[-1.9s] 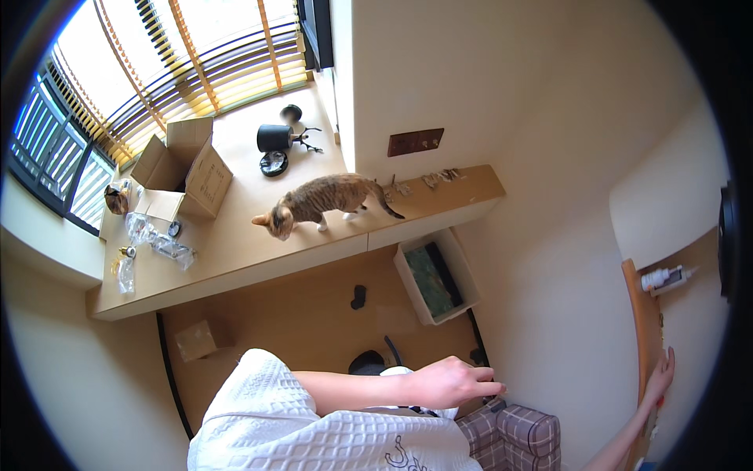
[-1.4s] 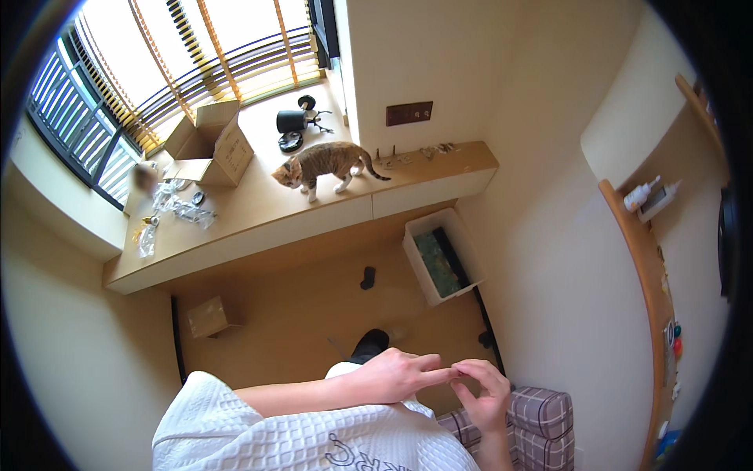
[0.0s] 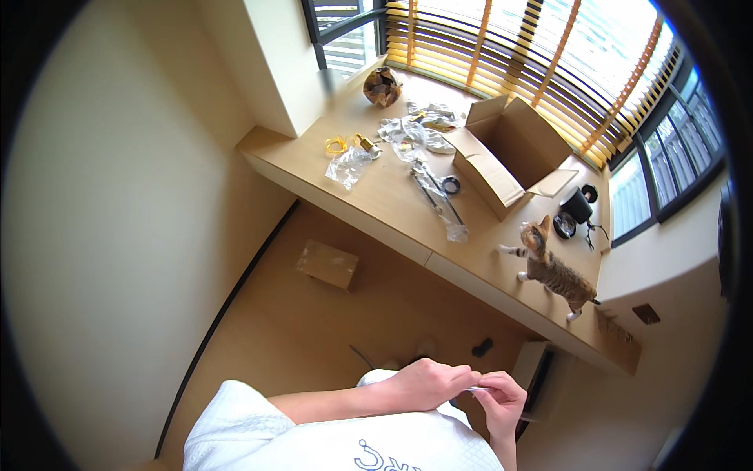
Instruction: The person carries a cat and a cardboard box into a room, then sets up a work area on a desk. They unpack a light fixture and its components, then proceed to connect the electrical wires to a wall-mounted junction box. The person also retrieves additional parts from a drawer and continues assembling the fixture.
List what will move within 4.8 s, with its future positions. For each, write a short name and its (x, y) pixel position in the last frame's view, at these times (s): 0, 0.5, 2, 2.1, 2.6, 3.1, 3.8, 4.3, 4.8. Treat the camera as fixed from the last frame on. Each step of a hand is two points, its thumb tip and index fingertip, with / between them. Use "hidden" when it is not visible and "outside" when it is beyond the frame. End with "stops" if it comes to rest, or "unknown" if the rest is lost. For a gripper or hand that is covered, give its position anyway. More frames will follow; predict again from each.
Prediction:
slotted metal mounting brackets: (476, 389) (432, 244) (315, 166) (313, 160) (285, 187) (225, 350) (162, 428) (116, 431) (94, 442)
left hand: (459, 385)/(470, 378) (403, 256)/(413, 240) (295, 182)/(295, 172) (297, 178)/(294, 168) (272, 206)/(269, 198) (227, 363)/(224, 364) (166, 439)/(167, 438) (120, 438)/(122, 437) (96, 447)/(96, 447)
right hand: (473, 393)/(479, 381) (449, 252)/(451, 237) (335, 160)/(326, 155) (333, 153)/(325, 147) (301, 175)/(298, 172) (231, 331)/(222, 332) (159, 414)/(156, 412) (112, 424)/(111, 425) (91, 434)/(90, 434)

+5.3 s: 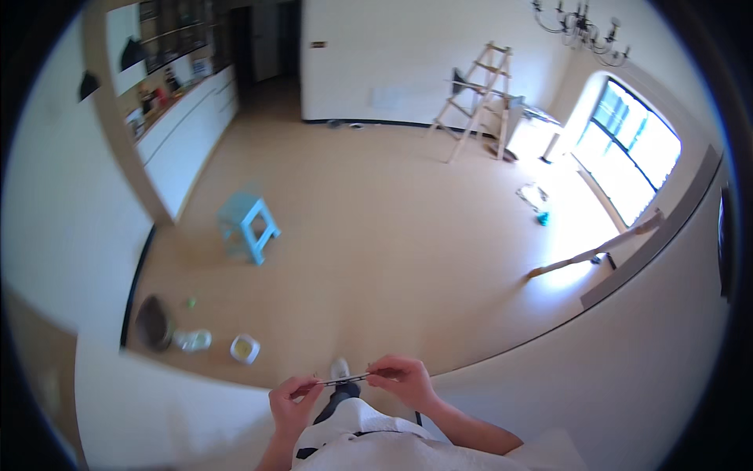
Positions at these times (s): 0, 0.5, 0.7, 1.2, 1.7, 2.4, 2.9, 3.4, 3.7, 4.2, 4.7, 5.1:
slotted metal mounting brackets: (346, 380) (314, 207) (285, 167) (261, 125) (221, 119) (173, 131) (175, 134) (185, 139) (188, 141) (171, 149) (174, 152) (185, 135)
wooden drawer with white front: (182, 108) (182, 108) (182, 108) (182, 108) (182, 108) (188, 146) (191, 154) (199, 163) stops
black plastic bag: hidden hidden hidden hidden hidden hidden (173, 133) (173, 133) (179, 140) (199, 120) (214, 122) (214, 122)
white plastic bag with blue print: hidden hidden hidden hidden hidden hidden (185, 125) (185, 125) (191, 129) (206, 110) (195, 108) (195, 108)
left hand: (319, 387)/(316, 381) (303, 212)/(303, 212) (276, 174)/(276, 173) (262, 119)/(256, 115) (224, 121)/(220, 122) (175, 130)/(173, 132) (177, 134)/(174, 134) (187, 139)/(185, 139) (189, 141)/(187, 141) (172, 149)/(170, 150) (176, 151)/(173, 153) (186, 136)/(184, 138)
right hand: (370, 379)/(368, 371) (325, 200)/(324, 203) (294, 160)/(292, 164) (269, 124)/(269, 125) (223, 115)/(220, 117) (192, 147)/(189, 152) (201, 143)/(196, 148) (202, 117)/(200, 118) (194, 138)/(184, 134) (206, 108)/(201, 110) (185, 124)/(177, 125) (176, 149)/(165, 152)

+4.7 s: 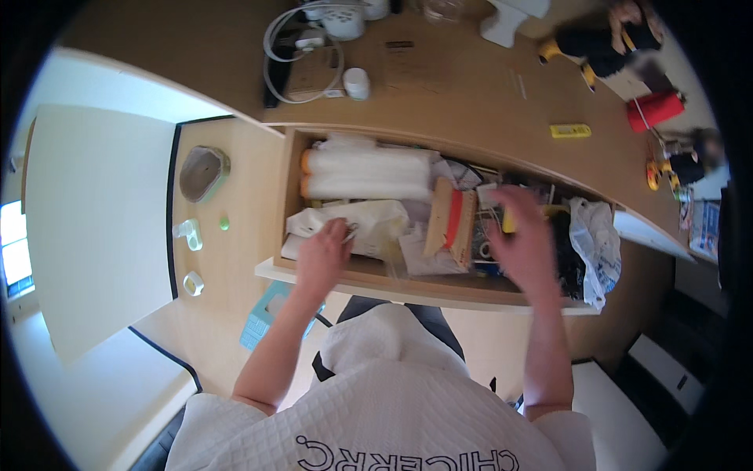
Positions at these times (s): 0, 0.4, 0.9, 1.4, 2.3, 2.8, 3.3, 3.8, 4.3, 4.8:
slotted metal mounting brackets: (349, 232) (398, 283) hidden hidden hidden (463, 326) (430, 286) (398, 249) (370, 217) (335, 240)
clear zip bag of mounting hardware: hidden hidden hidden hidden hidden (428, 218) (420, 211) (424, 208) (423, 206) (397, 243)
pack of white rolls with orange ends: (367, 172) (352, 170) (520, 219) (552, 232) stops
white plastic bag with yellow print: (359, 224) (341, 252) (422, 269) (489, 262) (494, 215) (441, 236) stops
white paper sheet: hidden (377, 209) (377, 209) (394, 223) (426, 252) (436, 254) (436, 254) (436, 254) (436, 254) hidden
green and white packet: hidden hidden (429, 198) (415, 222) (400, 196) (381, 272) stops
left hand: (351, 240)/(343, 230) (386, 295)/(384, 282) (472, 322)/(473, 309) (511, 330)/(513, 323) (513, 321)/(520, 313) (453, 328)/(454, 317) (383, 232)/(379, 227) (370, 224)/(368, 224) (370, 220)/(368, 216) (345, 241)/(351, 260)
right hand: (491, 234)/(491, 192) (404, 197)/(379, 156) (547, 255)/(554, 206) (414, 207)/(392, 180) (402, 213)/(400, 208) (435, 229)/(440, 226) (427, 209)/(424, 197) (435, 215)/(423, 203) (434, 214)/(421, 199) (411, 285)/(404, 205)

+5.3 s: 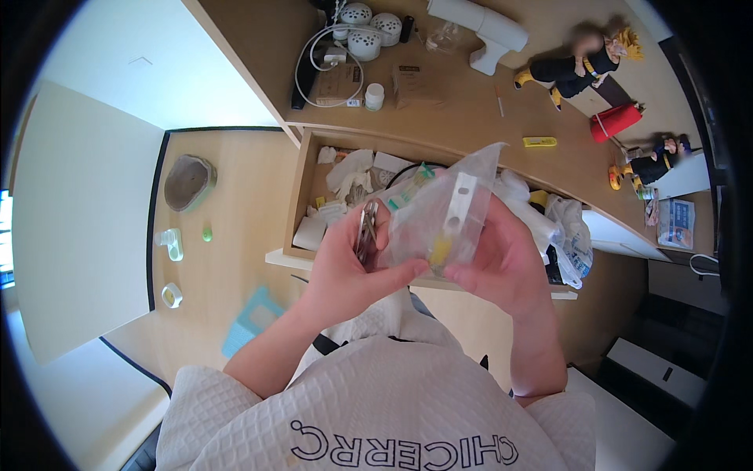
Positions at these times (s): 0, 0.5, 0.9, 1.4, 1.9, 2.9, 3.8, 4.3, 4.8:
slotted metal mounting brackets: (367, 232) (356, 247) (364, 246) (370, 254) (369, 259) (373, 240) (340, 281) (385, 359) (344, 464)
clear zip bag of mounting hardware: (441, 218) (449, 241) (444, 237) (453, 248) (449, 253) (433, 224) (407, 271) (437, 320) (359, 416)
wooden drawer with white front: (424, 224) (424, 224) (424, 224) (424, 224) (424, 224) (424, 224) (439, 212) (431, 180) (408, 340)
pack of white rolls with orange ends: (527, 212) (527, 212) (527, 212) (527, 212) (527, 212) (495, 210) hidden hidden hidden
white plastic bag with yellow print: hidden hidden hidden hidden hidden (466, 226) (476, 208) (476, 208) hidden
left hand: (420, 270)/(371, 248) (417, 302)/(368, 268) (419, 293)/(410, 232) (425, 299)/(405, 250) (425, 300)/(391, 267) (431, 268)/(382, 248) (411, 311)/(350, 293) (448, 358)/(396, 367) (384, 456)/(351, 467)
right hand: (451, 276)/(449, 186) (450, 304)/(466, 209) (469, 295)/(471, 212) (473, 293)/(472, 257) (480, 290)/(469, 254) (493, 234)/(510, 220) (513, 267)/(497, 265) (513, 203)/(499, 201) (407, 382)/(369, 373)

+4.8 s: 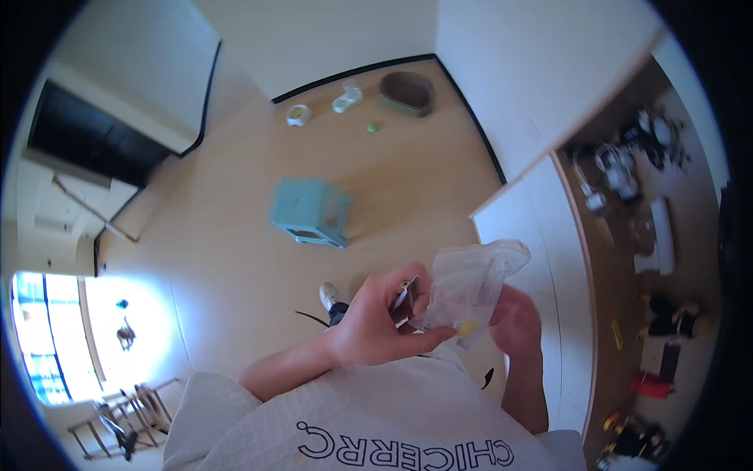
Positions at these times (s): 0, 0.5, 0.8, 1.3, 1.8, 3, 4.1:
slotted metal mounting brackets: (404, 301) (148, 254) (128, 225) (109, 155) (119, 99) (172, 16) outside
clear zip bag of mounting hardware: (471, 286) (164, 236) (140, 209) (118, 129) (126, 82) (178, 7) outside
left hand: (446, 336)/(408, 310) (157, 247)/(153, 254) (135, 214)/(132, 225) (117, 143)/(110, 153) (124, 93)/(120, 100) (176, 13)/(173, 15) outside
right hand: (513, 310)/(485, 282) (170, 260)/(171, 222) (143, 217)/(146, 195) (119, 133)/(121, 117) (125, 83)/(127, 77) (182, 2)/(181, 4) outside

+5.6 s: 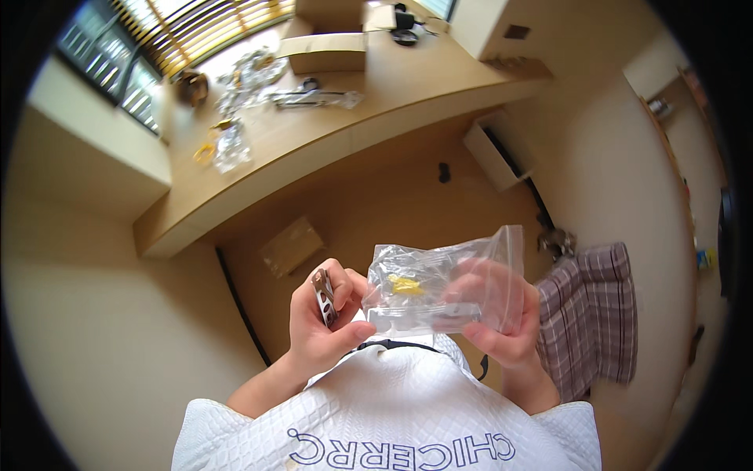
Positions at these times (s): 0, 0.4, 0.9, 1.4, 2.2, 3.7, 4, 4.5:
slotted metal mounting brackets: (325, 298) (334, 219) (348, 218) (357, 210) (379, 230) (396, 232) (375, 208) (303, 202)
clear zip bag of mounting hardware: (445, 286) (466, 236) (470, 239) (459, 251) (488, 269) (511, 262) (504, 231) (399, 188)
left hand: (373, 331)/(333, 306) (393, 268)/(353, 232) (401, 270)/(358, 229) (405, 250)/(363, 228) (438, 280)/(386, 251) (406, 192)/(397, 236) (382, 174)/(383, 219) (310, 203)/(299, 216)
right hand: (466, 328)/(463, 264) (475, 290)/(492, 228) (477, 288)/(497, 231) (481, 296)/(494, 242) (469, 295)/(476, 270) (540, 265)/(524, 250) (518, 255)/(515, 229) (405, 197)/(396, 193)

